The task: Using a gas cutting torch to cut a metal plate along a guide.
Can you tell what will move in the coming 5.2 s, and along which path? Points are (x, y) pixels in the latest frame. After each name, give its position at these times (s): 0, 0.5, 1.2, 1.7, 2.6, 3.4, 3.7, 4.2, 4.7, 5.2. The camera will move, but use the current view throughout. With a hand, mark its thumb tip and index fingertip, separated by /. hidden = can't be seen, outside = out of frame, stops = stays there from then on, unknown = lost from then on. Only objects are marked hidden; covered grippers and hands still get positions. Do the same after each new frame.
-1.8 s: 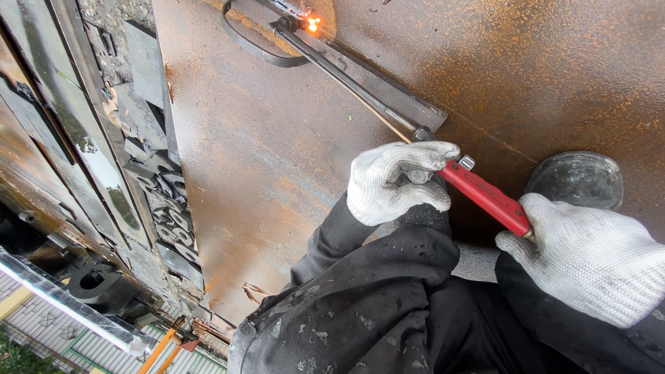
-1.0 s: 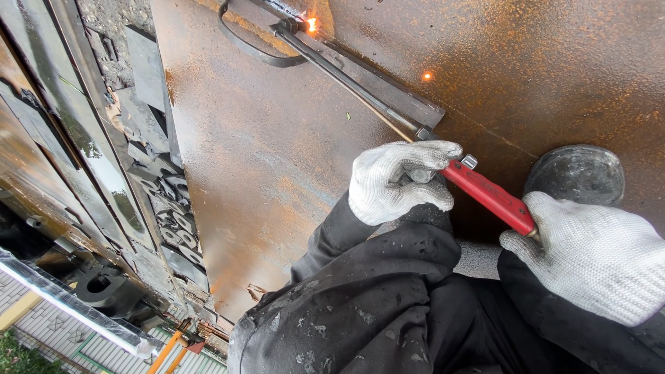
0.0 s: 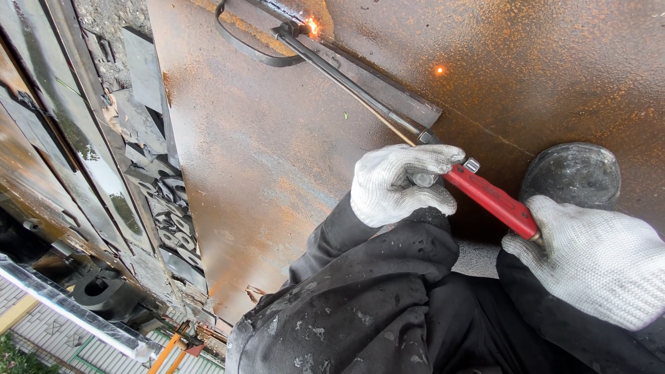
gas cutting torch with red handle: (425, 137) (428, 141) (429, 143) (430, 144) (430, 146) (433, 148) (435, 150) (439, 150) stops
left hand: (448, 214)/(444, 165) (450, 219)/(448, 168) (452, 221)/(451, 171) (453, 221)/(451, 172) (454, 222)/(454, 172) (457, 225)/(461, 173) (458, 227)/(462, 174) (461, 230)/(470, 177) stops
right hand: (504, 247)/(537, 230) (506, 251)/(535, 233) (506, 253)/(534, 232) (505, 252)/(536, 235) (505, 252)/(537, 238) (506, 258)/(539, 242) (506, 258)/(541, 243) (510, 261)/(544, 246) stops

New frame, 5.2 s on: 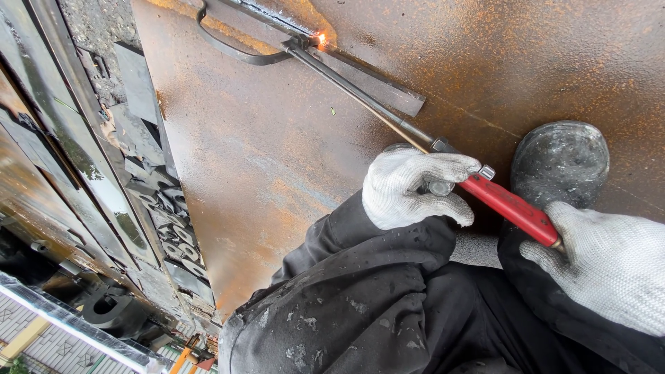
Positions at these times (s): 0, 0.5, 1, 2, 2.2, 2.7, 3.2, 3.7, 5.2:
gas cutting torch with red handle: (439, 145) (442, 150) (447, 152) (451, 158) (452, 161) (450, 161) (451, 161) (450, 158) (441, 147)
left hand: (465, 225)/(465, 169) (465, 229)/(469, 176) (469, 236)/(464, 187) (468, 243)/(462, 197) (468, 245)/(468, 199) (468, 246)/(472, 198) (467, 243)/(471, 196) (466, 225)/(476, 214) (459, 215)/(477, 178)

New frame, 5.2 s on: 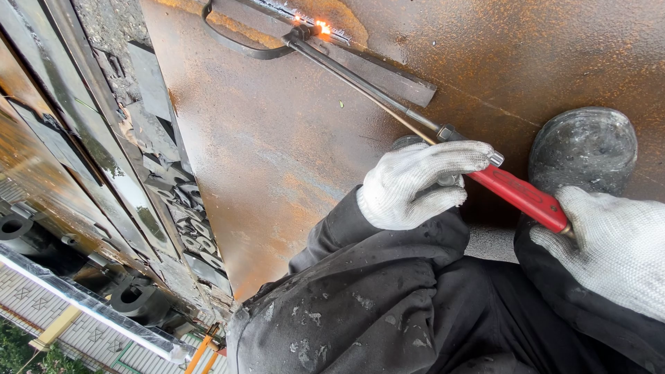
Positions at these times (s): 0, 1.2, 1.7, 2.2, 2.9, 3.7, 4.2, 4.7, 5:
gas cutting torch with red handle: (445, 134) (443, 138) (445, 140) (447, 141) (444, 141) (451, 140) (453, 143) stops
left hand: (465, 199)/(481, 159) (461, 220)/(465, 174) (460, 224)/(463, 175) (461, 226)/(464, 174) (462, 226)/(461, 178) (466, 226)/(468, 175) stops
right hand: (533, 239)/(567, 224) (537, 245)/(570, 229) (539, 247)/(570, 231) (540, 248)/(570, 231) (539, 248)/(568, 231) (547, 250)/(578, 234) (550, 253)/(577, 236) (553, 255)/(581, 237) (555, 257)/(582, 238)

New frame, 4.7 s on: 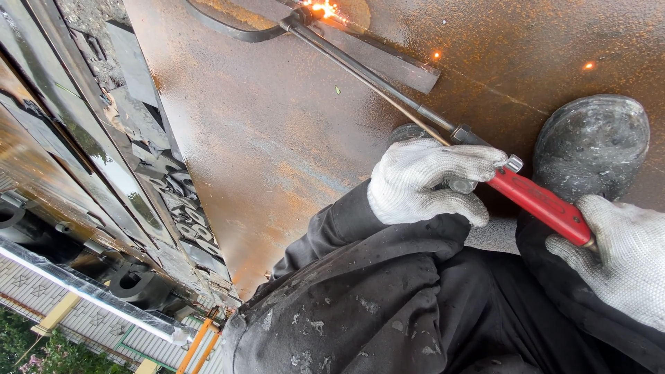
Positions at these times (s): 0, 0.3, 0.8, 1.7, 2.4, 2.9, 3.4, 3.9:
gas cutting torch with red handle: (461, 134) (462, 135) (466, 136) (470, 135) (474, 138) (476, 140) (477, 138) (482, 136)
left hand: (478, 224)/(487, 170) (478, 225)/(488, 171) (481, 228)/(491, 168) (484, 226)/(494, 166) (486, 230)/(494, 173) (488, 233)/(500, 177) (488, 233)/(507, 176) (500, 226)/(510, 175)
right hand: (549, 249)/(578, 231) (551, 250)/(579, 233) (555, 252)/(584, 234) (565, 250)/(589, 231) (569, 253)/(593, 232) (570, 254)/(593, 232) (566, 254)/(593, 233) (571, 249)/(601, 232)

